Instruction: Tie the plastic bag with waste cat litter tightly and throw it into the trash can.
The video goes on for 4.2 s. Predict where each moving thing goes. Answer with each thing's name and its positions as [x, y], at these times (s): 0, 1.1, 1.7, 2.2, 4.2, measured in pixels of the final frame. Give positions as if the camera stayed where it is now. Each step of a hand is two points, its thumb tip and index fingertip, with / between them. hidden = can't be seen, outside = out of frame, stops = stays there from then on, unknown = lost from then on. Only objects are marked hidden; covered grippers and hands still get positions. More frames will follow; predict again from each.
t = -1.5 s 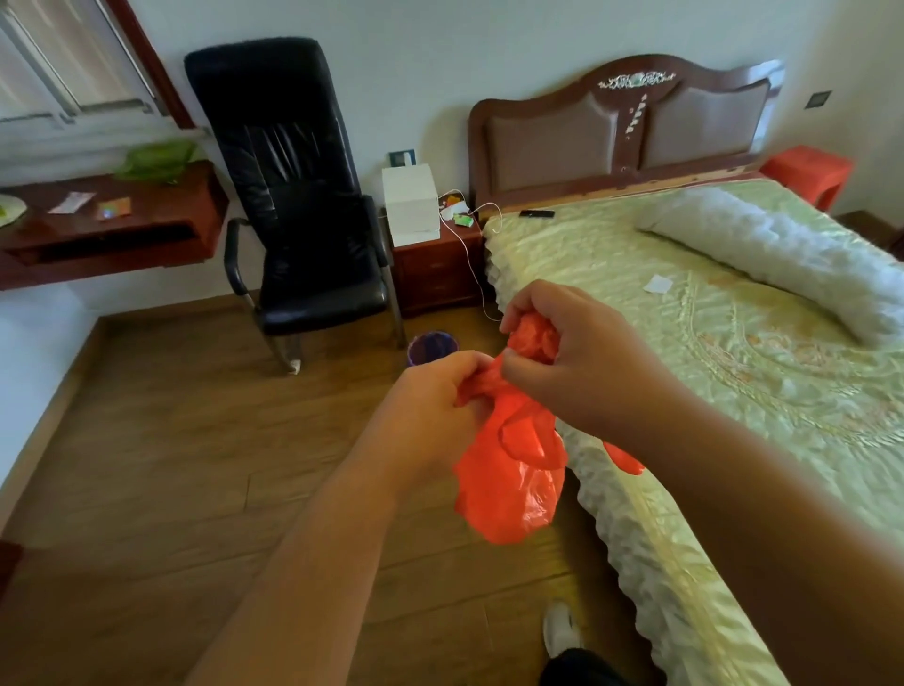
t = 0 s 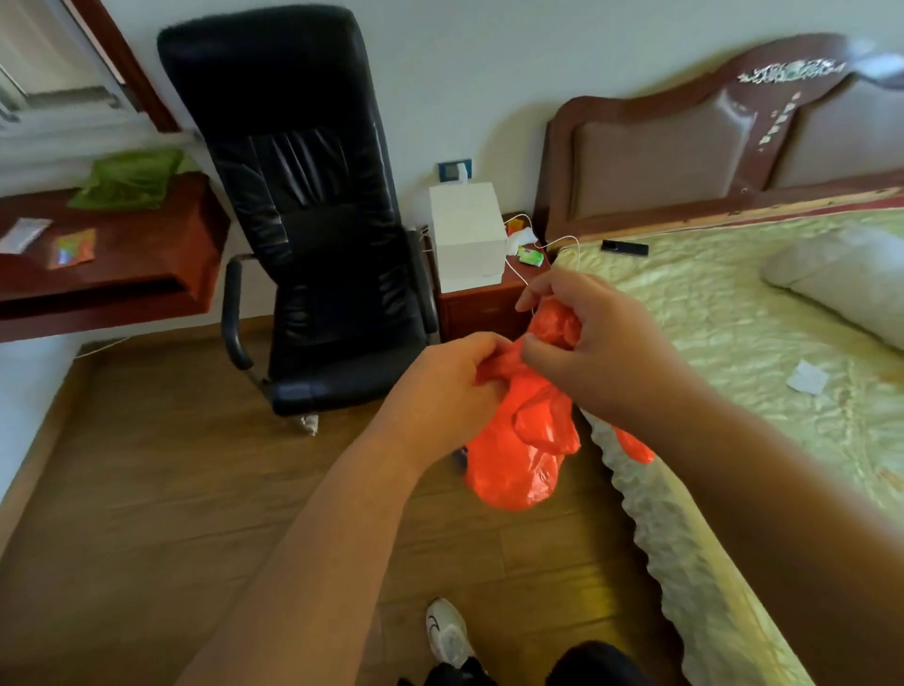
red plastic bag of waste litter: [520, 431] [505, 306] [490, 392] [490, 413] [482, 436]
left hand: [510, 376]/[525, 350] [499, 281]/[499, 267] [483, 372]/[491, 358] [488, 401]/[485, 402] [482, 447]/[480, 441]
right hand: [522, 343]/[515, 313] [489, 263]/[493, 257] [484, 351]/[492, 348] [486, 385]/[486, 381] [484, 435]/[486, 437]

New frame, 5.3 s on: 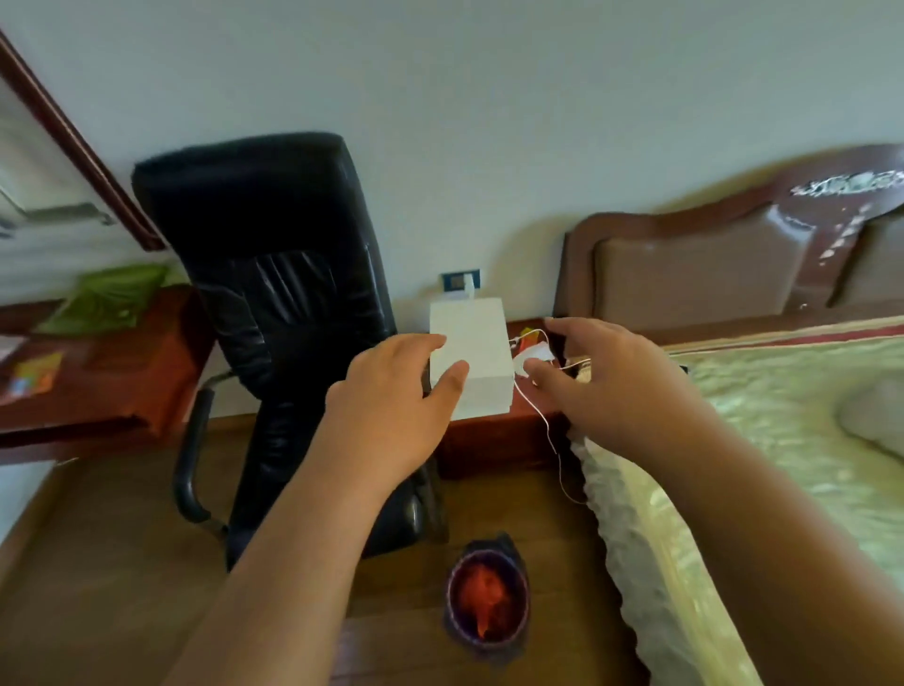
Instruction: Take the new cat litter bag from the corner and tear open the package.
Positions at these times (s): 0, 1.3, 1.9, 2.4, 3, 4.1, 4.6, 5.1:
left hand: [466, 359]/[446, 328] outside unknown
right hand: [522, 355]/[541, 310] outside unknown

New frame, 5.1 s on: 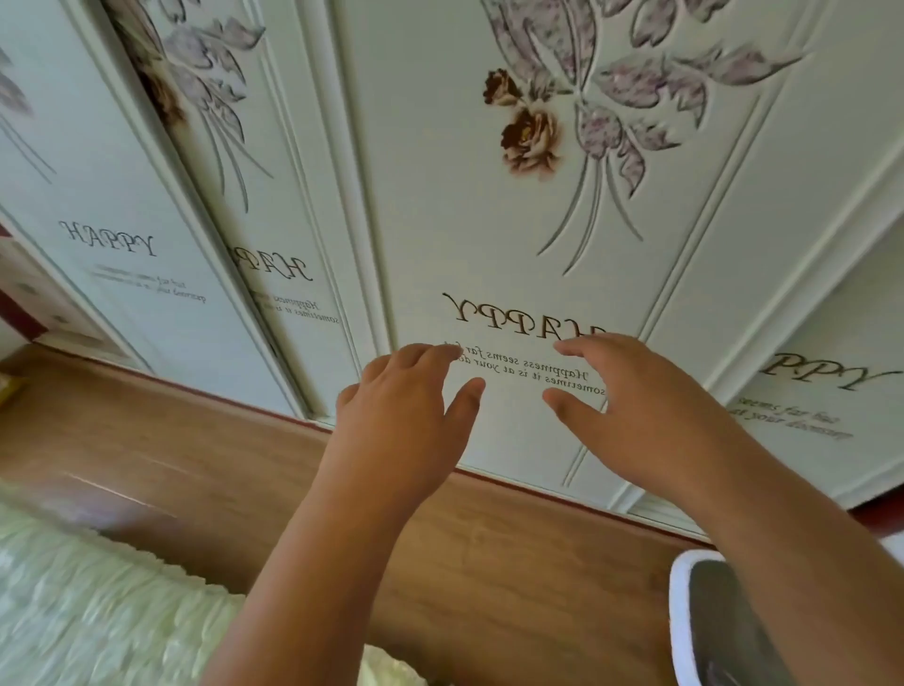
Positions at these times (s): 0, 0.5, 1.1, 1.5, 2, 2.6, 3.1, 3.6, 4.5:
left hand: [480, 374]/[463, 337] [276, 328]/[256, 309] [207, 218]/[173, 218] [130, 184]/[96, 187] outside outside outside outside outside
right hand: [547, 384]/[555, 335] [317, 313]/[318, 278] [236, 206]/[216, 186] [157, 185]/[138, 165] outside outside outside outside outside

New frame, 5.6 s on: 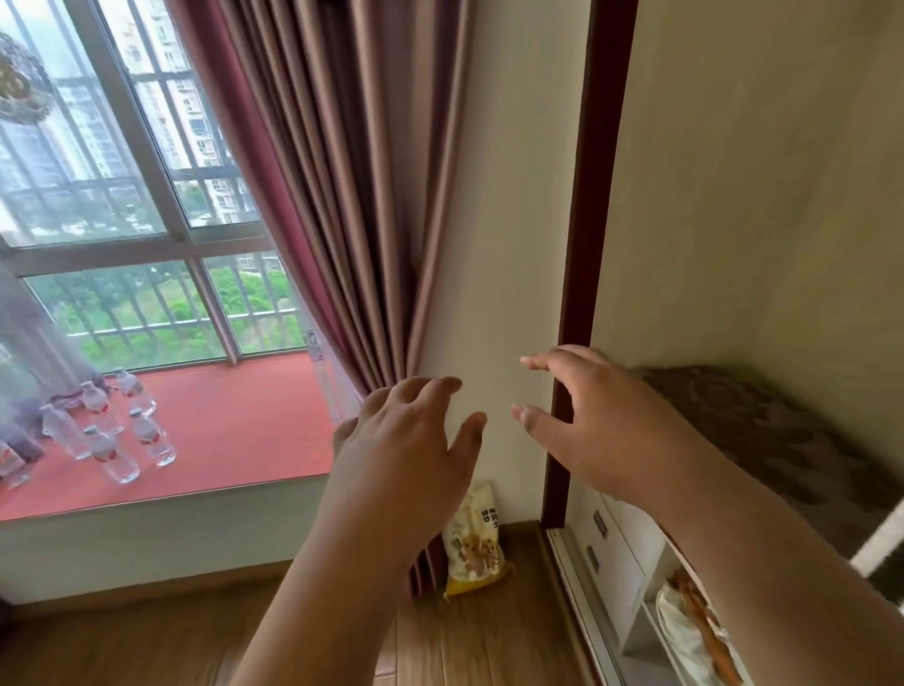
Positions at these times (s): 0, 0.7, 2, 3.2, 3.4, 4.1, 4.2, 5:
yellow cat litter bag: [475, 540] [475, 540] [475, 540] [475, 540] [466, 536] [471, 556] [471, 558] [484, 462]
left hand: [484, 406]/[464, 367] [427, 350]/[417, 333] [436, 350]/[429, 342] [449, 489]/[441, 481] [449, 497]/[435, 483] [450, 511]/[451, 512] [452, 511]/[452, 516] [457, 405]/[459, 409]
right hand: [515, 399]/[521, 344] [473, 343]/[480, 317] [472, 338]/[479, 328] [468, 480]/[471, 467] [467, 491]/[470, 477] [476, 510]/[478, 513] [476, 509]/[478, 513] [483, 400]/[488, 405]

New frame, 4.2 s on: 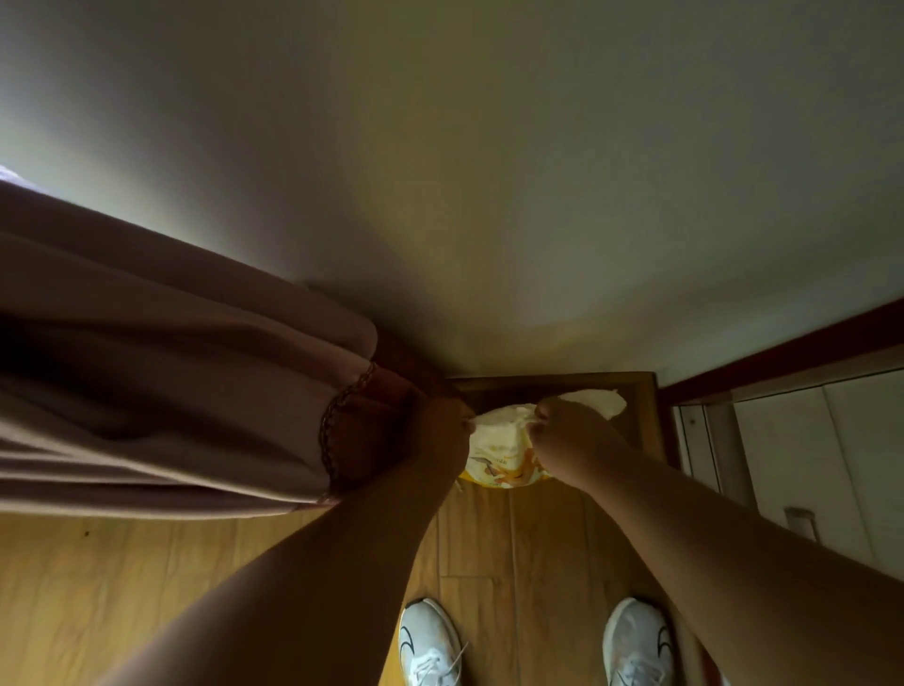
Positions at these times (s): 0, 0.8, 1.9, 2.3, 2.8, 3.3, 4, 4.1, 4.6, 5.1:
yellow cat litter bag: [506, 441] [688, 469] hidden hidden hidden hidden hidden hidden hidden hidden

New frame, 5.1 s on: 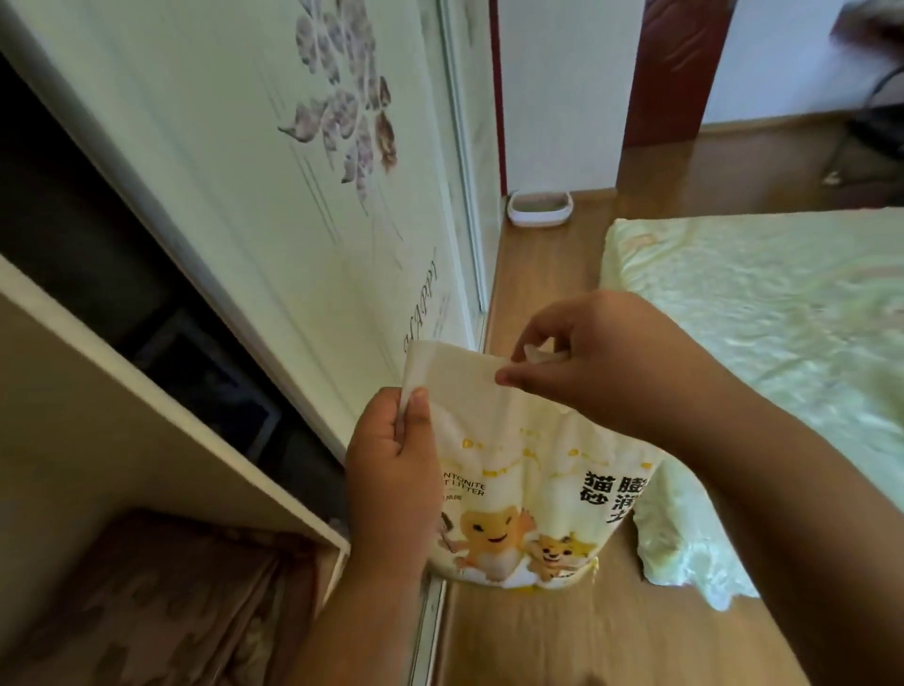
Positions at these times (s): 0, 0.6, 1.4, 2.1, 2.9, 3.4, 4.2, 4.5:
yellow cat litter bag: [520, 474] [636, 394] [521, 255] [559, 193] [548, 135] [554, 113] [559, 84] [555, 74]
left hand: [415, 387]/[429, 419] [542, 312]/[540, 351] [486, 213]/[486, 229] [514, 166]/[516, 181] [522, 113]/[521, 126] [531, 97]/[531, 108] [537, 77]/[540, 81] [539, 68]/[540, 72]
right hand: [495, 369]/[520, 368] [622, 295]/[643, 299] [525, 207]/[538, 214] [547, 147]/[557, 153] [547, 98]/[554, 101] [555, 84]/[561, 87] [558, 60]/[563, 62] [557, 53]/[561, 56]

